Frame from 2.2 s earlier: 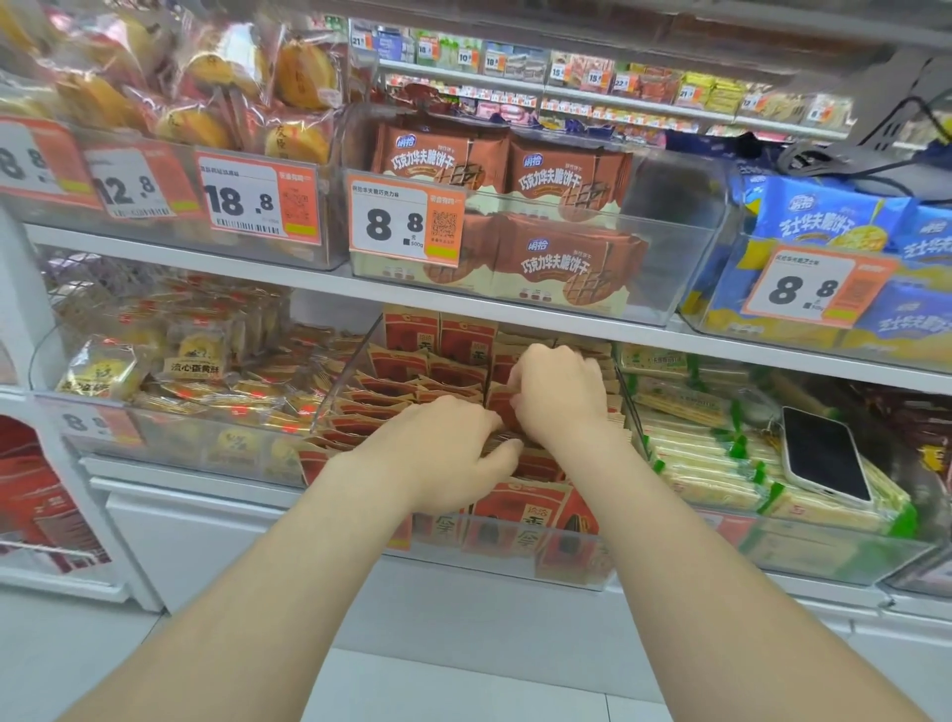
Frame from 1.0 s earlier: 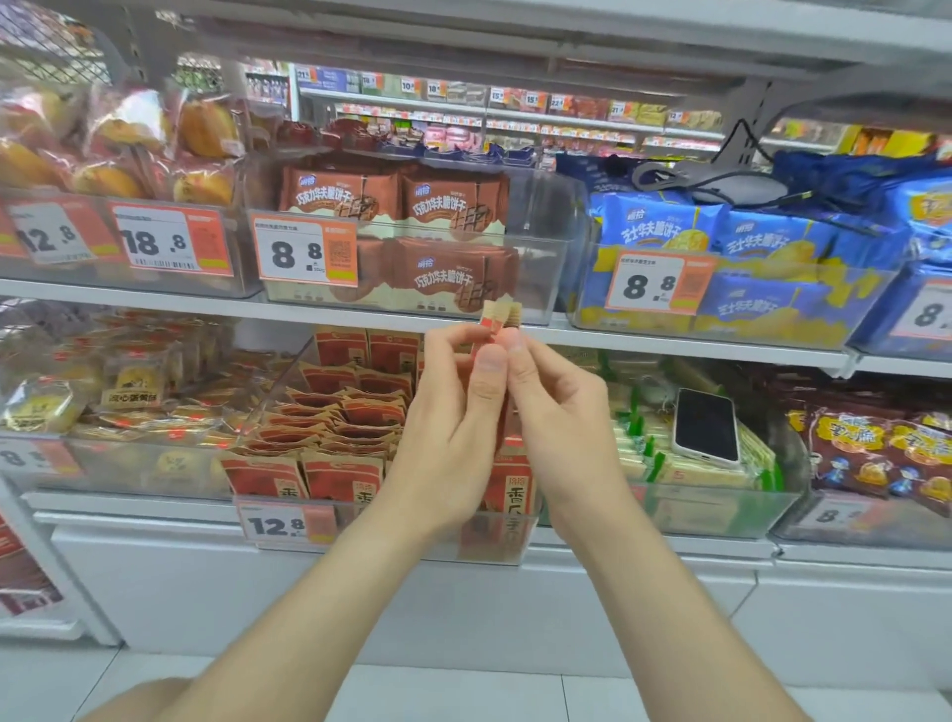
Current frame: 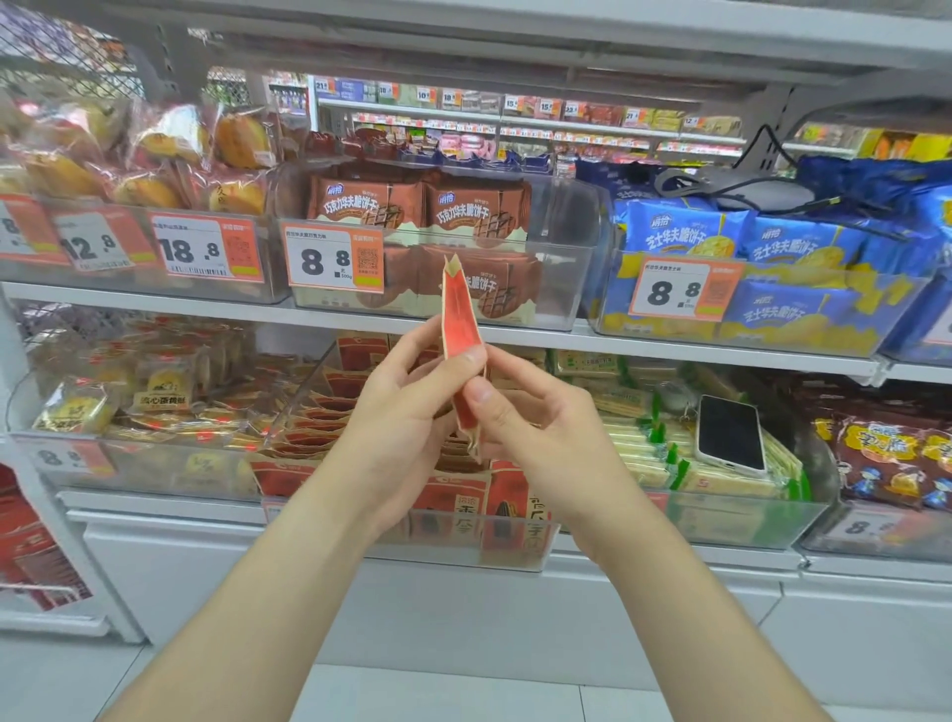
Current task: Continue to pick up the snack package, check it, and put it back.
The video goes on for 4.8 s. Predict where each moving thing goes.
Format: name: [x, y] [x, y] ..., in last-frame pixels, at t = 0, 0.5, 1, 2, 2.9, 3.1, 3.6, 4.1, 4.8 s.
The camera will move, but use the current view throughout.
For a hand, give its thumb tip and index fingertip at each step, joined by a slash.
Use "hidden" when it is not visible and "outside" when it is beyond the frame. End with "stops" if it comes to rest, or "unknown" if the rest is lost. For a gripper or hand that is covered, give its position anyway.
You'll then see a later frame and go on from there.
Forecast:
red and tan sunflower seed packet: [463, 351] [483, 353] [476, 356] [487, 420] [495, 454] [498, 454] [517, 469] [457, 424] [508, 385]
left hand: [477, 354]/[476, 328] [485, 387]/[489, 329] [460, 356]/[490, 340] [452, 384]/[503, 404] [495, 391]/[475, 382] [526, 400]/[476, 390] [502, 399]/[503, 395] [441, 358]/[434, 367] [519, 448]/[500, 454]
right hand: [473, 387]/[472, 339] [505, 374]/[490, 343] [490, 410]/[512, 336] [529, 376]/[512, 392] [527, 405]/[504, 403] [535, 378]/[509, 415] [568, 363]/[543, 413] [476, 445]/[466, 439] [514, 388]/[532, 420]

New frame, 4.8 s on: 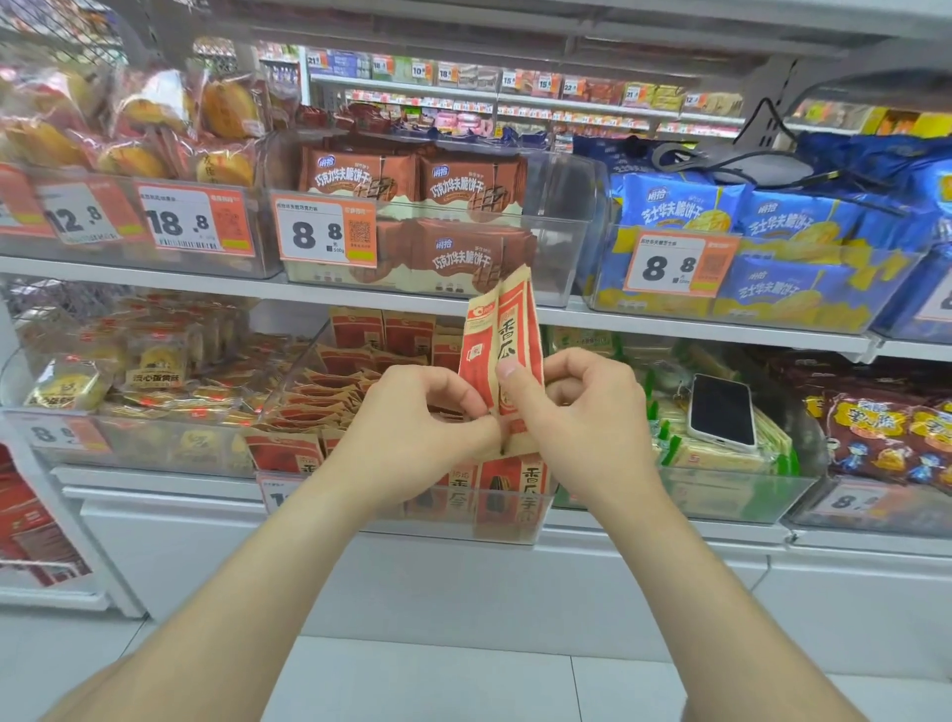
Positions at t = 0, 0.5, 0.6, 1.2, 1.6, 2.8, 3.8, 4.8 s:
red and tan sunflower seed packet: [501, 357] [512, 366] [504, 345] [517, 346] [523, 344] [484, 448] [523, 374] [501, 298]
left hand: [512, 420]/[492, 426] [497, 402]/[493, 392] [489, 389]/[489, 383] [514, 389]/[511, 405] [513, 388]/[500, 369] [510, 351]/[525, 364] [529, 429]/[534, 392] [377, 363]/[381, 343]
right hand: [507, 360]/[525, 393] [540, 362]/[513, 380] [545, 352]/[511, 360] [539, 346]/[545, 400] [533, 349]/[525, 382] [491, 361]/[533, 344] [564, 337]/[555, 376] [518, 307]/[534, 299]

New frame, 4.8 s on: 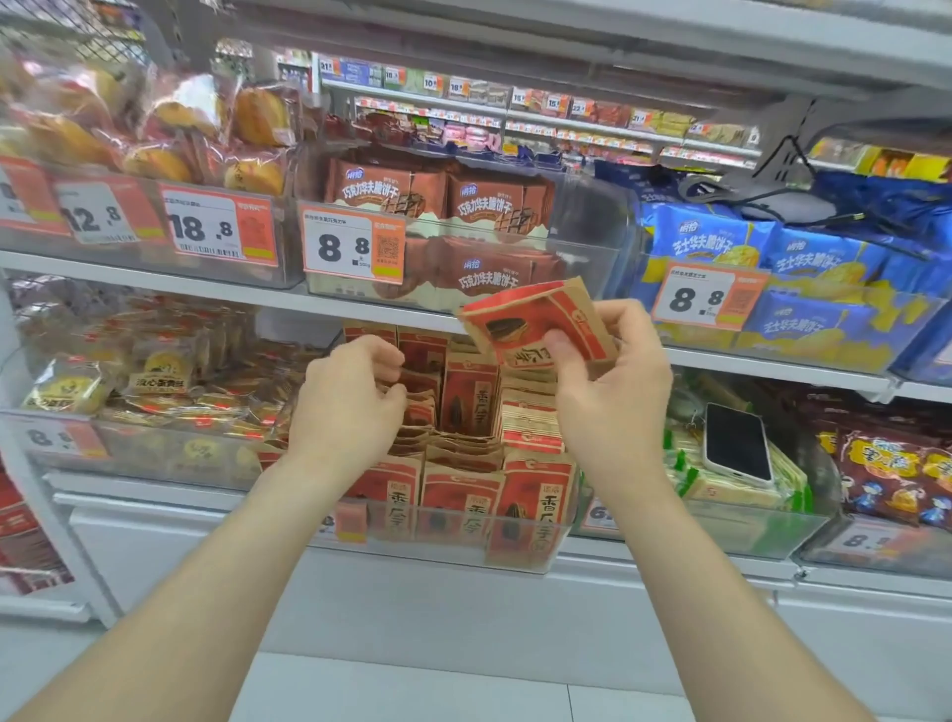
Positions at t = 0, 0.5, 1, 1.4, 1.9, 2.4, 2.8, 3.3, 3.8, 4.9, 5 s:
red and tan sunflower seed packet: [537, 326] [461, 418] [463, 420] [453, 424] [457, 414] hidden hidden hidden hidden hidden hidden
red and tan sunflower seed packet: hidden hidden hidden hidden [458, 396] [455, 401] [470, 398] [527, 362] [562, 443] [506, 442] [481, 415]
left hand: [399, 382]/[404, 362] [448, 446]/[432, 451] [439, 443]/[418, 428] [438, 438]/[417, 431] [434, 426]/[446, 429] [431, 425]/[444, 430] [400, 405]/[424, 406] [405, 384]/[452, 370] [575, 365]/[563, 349] [504, 365]/[521, 378] [469, 347]/[485, 361]
right hand: [553, 335]/[570, 328] [487, 410]/[472, 404] [490, 403]/[470, 396] [463, 409]/[454, 409] [473, 403]/[477, 377] [486, 392]/[474, 390] [501, 408]/[506, 408] [558, 324]/[562, 319] [600, 338]/[601, 365] [517, 383]/[514, 381] [483, 425]/[487, 384]

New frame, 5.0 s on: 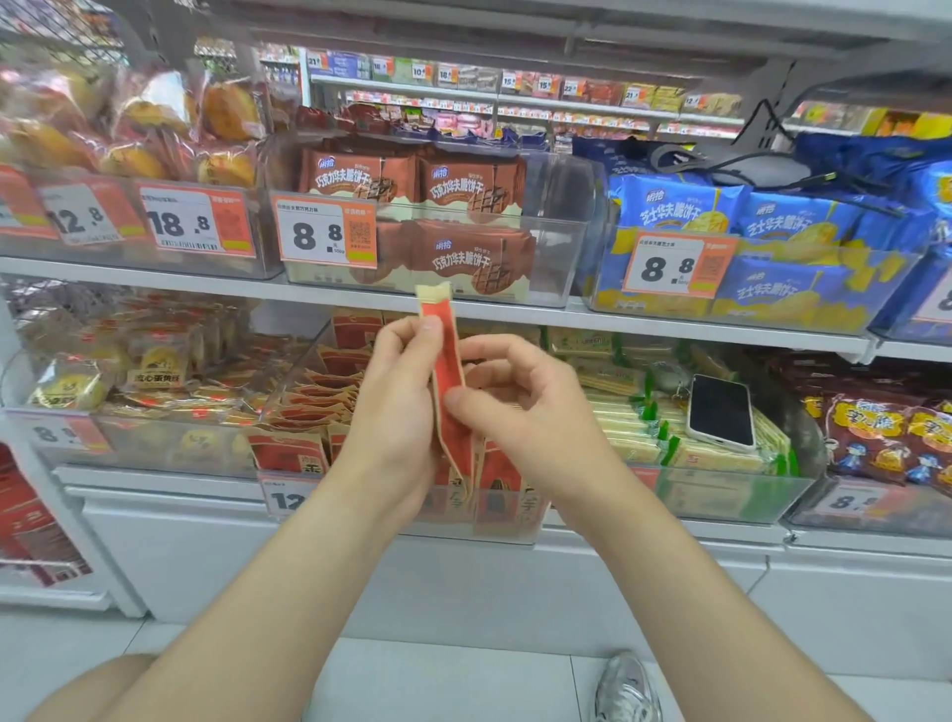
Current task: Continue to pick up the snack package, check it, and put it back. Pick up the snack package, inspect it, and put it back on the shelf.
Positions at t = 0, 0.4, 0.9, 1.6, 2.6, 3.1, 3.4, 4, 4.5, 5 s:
red and tan sunflower seed packet: [448, 387] [470, 329] [471, 357] [451, 360] [437, 429] [487, 451] [506, 447] [501, 462] [460, 417] [485, 381]
left hand: [432, 322]/[451, 336] [455, 353]/[459, 365] [459, 410]/[478, 433] [412, 380]/[437, 362] [400, 366]/[433, 368] [445, 361]/[486, 373] [464, 379]/[442, 351] [482, 379]/[486, 396] [425, 340]/[425, 366] [502, 416]/[454, 428]
right hand: [448, 396]/[450, 357] [473, 348]/[486, 372] [486, 361]/[488, 411] [464, 419]/[489, 372] [475, 474]/[475, 423] [513, 373]/[494, 396] [533, 360]/[515, 390] [548, 356]/[523, 392] [485, 394]/[473, 406] [513, 382]/[500, 424]

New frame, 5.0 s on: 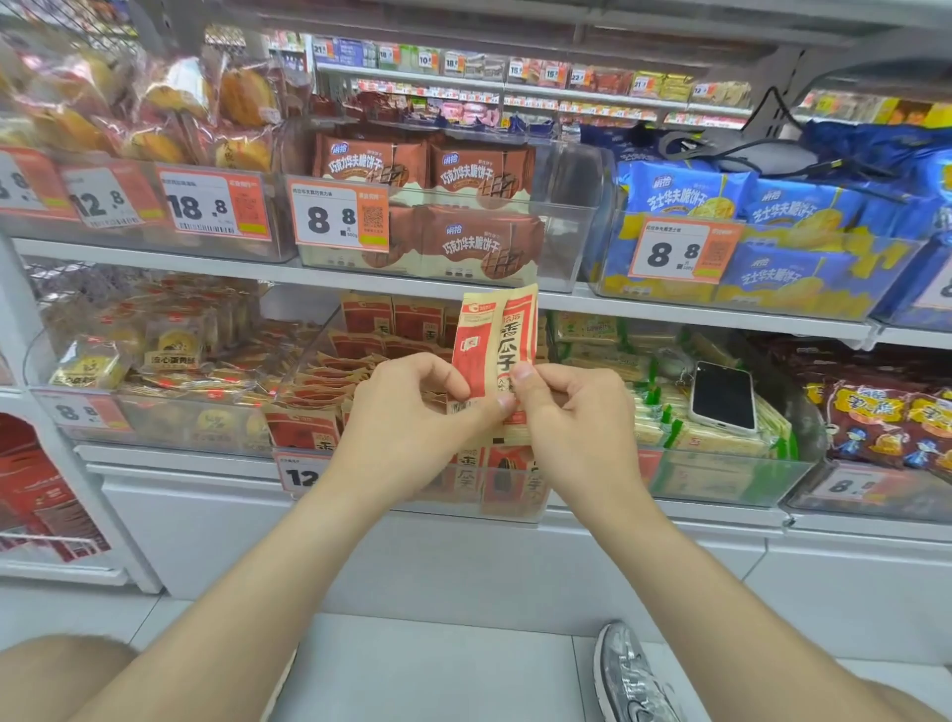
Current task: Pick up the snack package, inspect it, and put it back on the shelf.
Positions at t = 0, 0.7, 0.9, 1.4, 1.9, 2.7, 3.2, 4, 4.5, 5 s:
red and tan sunflower seed packet: [495, 360] [498, 359] [489, 343] [473, 339] [485, 364] [474, 419] [502, 466] [489, 439] [451, 348] [462, 341]
left hand: [512, 393]/[465, 404] [487, 398]/[492, 415] [478, 380]/[481, 395] [484, 368]/[469, 386] [495, 382]/[482, 321] [482, 361]/[485, 403] [524, 388]/[561, 400] [488, 363]/[530, 392] [420, 305]/[459, 367] [450, 331]/[472, 382]
right hand: [523, 361]/[509, 402] [523, 358]/[519, 376] [533, 351]/[502, 361] [499, 389]/[492, 369] [470, 454]/[487, 324] [513, 357]/[503, 379] [511, 341]/[511, 366] [537, 376]/[534, 312] [479, 402]/[476, 413] [488, 392]/[482, 398]

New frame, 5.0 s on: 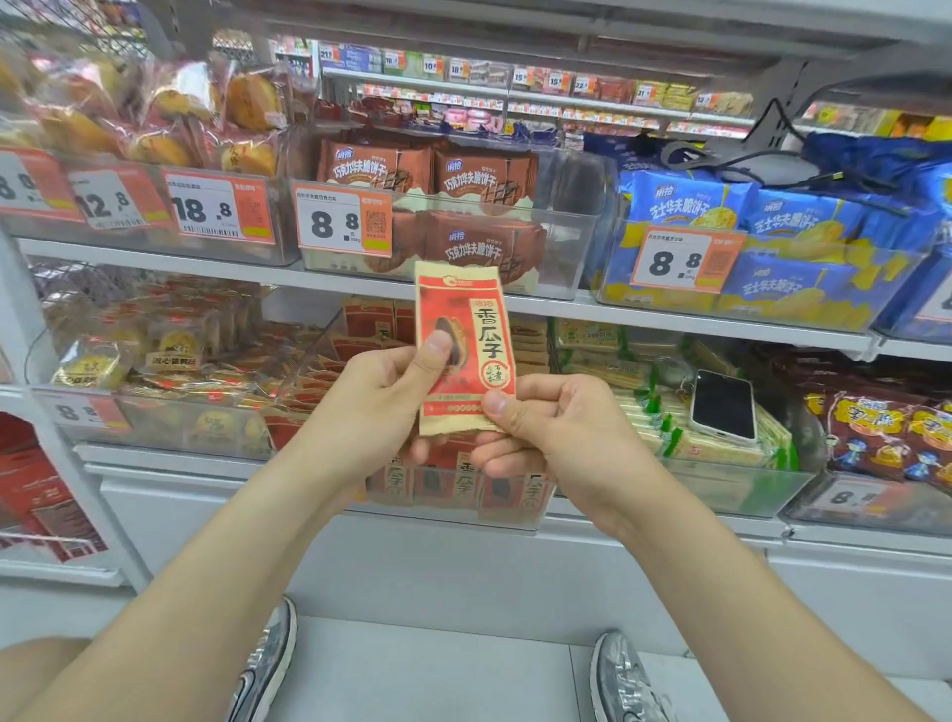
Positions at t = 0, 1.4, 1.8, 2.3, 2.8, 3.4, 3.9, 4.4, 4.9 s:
red and tan sunflower seed packet: [463, 348] [443, 381] [439, 375] [439, 370] [438, 387] hidden hidden hidden hidden
red and tan sunflower seed packet: hidden hidden hidden hidden [445, 361] [449, 359] [454, 353] [509, 336] [491, 407]
left hand: [450, 338]/[472, 389] [440, 411]/[435, 401] [427, 422]/[430, 393] [426, 419]/[431, 390] [427, 419]/[432, 389] [428, 417]/[432, 390] [429, 415]/[427, 395] [461, 311]/[487, 312] [477, 339]/[486, 347]
right hand: [488, 399]/[482, 405] [469, 377]/[455, 367] [462, 390]/[442, 361] [466, 360]/[438, 336] [465, 364]/[465, 356] [466, 356]/[468, 340] [483, 339]/[492, 355] [538, 297]/[538, 291] [520, 329]/[510, 338]

